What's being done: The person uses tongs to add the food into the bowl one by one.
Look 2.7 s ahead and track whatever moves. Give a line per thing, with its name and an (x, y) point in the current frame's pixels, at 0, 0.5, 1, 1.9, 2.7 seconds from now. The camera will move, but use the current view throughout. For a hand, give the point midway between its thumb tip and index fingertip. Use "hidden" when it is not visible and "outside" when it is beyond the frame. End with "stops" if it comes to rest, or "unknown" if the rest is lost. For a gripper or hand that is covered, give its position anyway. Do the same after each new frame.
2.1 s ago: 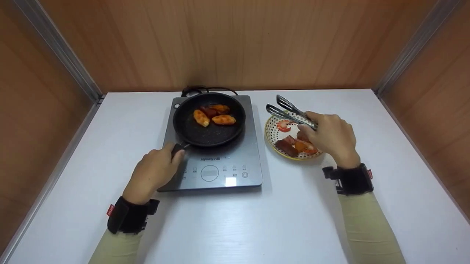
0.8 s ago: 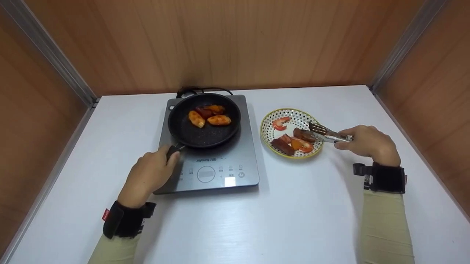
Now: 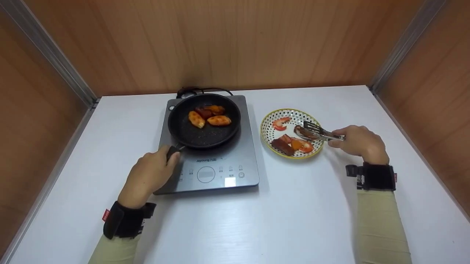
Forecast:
metal tongs: (322, 133) (320, 131) (317, 128) (298, 123) (245, 121)
brown sausage piece: (304, 133) (302, 130) (298, 125) (273, 117) (220, 120)
right hand: (326, 139) (324, 136) (321, 133) (303, 126) (252, 125)

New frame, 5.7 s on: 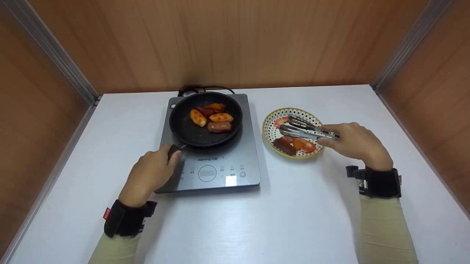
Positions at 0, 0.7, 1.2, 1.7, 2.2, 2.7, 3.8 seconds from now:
metal tongs: (311, 131) (307, 140) (306, 143) (307, 145) (306, 144) (305, 143) (307, 137)
right hand: (314, 135) (312, 144) (311, 146) (313, 149) (311, 148) (309, 147) (312, 141)

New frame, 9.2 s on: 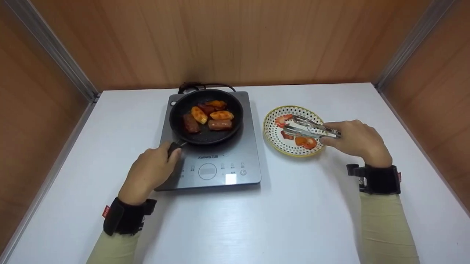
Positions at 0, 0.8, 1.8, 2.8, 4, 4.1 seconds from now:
metal tongs: (313, 129) (307, 135) (305, 134) (304, 129) (259, 119) (250, 120)
striped pork belly piece: (287, 135) (287, 135) (285, 133) (284, 127) (236, 117) (227, 118)
right hand: (318, 134) (310, 138) (308, 138) (309, 132) (266, 125) (256, 126)

